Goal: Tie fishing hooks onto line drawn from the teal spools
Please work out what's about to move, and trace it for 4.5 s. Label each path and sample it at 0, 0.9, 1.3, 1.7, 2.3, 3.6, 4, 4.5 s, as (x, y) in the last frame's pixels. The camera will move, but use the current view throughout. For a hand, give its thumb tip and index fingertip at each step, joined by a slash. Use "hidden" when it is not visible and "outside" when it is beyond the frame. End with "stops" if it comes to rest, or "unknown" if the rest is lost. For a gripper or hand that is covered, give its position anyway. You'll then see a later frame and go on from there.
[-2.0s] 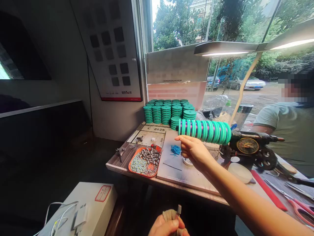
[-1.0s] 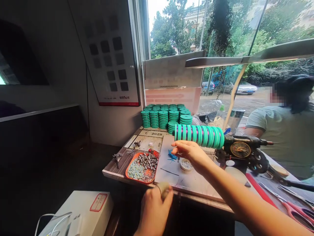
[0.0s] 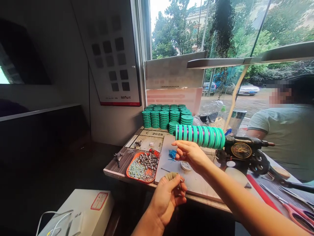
fishing line with metal sinker: (179, 186) (177, 210) (176, 213) (179, 210) (179, 210) (177, 202) (177, 210) (176, 211)
left hand: (181, 174)/(182, 180) (181, 190)/(182, 196) (178, 191)/(178, 197) (178, 195)/(179, 199) (178, 197)/(179, 201) (177, 183)/(179, 190) (180, 191)/(180, 196) (175, 193)/(176, 195)

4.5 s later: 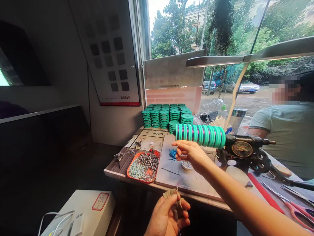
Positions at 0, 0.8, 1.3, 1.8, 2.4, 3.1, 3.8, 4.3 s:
fishing line with metal sinker: (177, 211) (177, 207) (176, 207) (175, 210) (178, 168) (178, 174) (178, 191) (179, 198)
left hand: (176, 193)/(177, 195) (176, 197)/(177, 201) (177, 198)/(177, 201) (176, 199)/(177, 203) (181, 162)/(181, 163) (179, 162)/(178, 169) (179, 177)/(179, 185) (178, 180)/(178, 182)

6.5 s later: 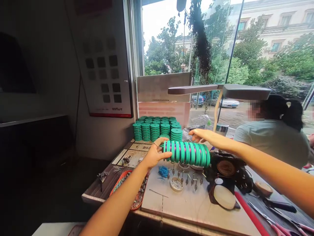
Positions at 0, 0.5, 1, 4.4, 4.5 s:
left hand: (172, 154)/(168, 141) (169, 158)/(164, 141) (167, 159)/(162, 145) (164, 143)/(160, 137) (164, 142)/(162, 139)
right hand: (193, 133)/(189, 137) (187, 156)/(183, 142) (189, 163)/(185, 148) (178, 160)/(176, 141) (178, 160)/(176, 141)

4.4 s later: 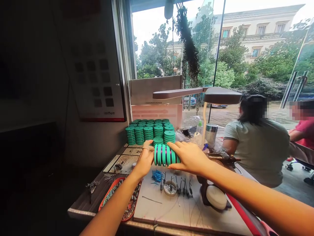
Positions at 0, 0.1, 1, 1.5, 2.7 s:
left hand: (156, 148)/(153, 141) (156, 146)/(154, 143) (150, 148)/(151, 146) (156, 148)/(155, 147) unknown

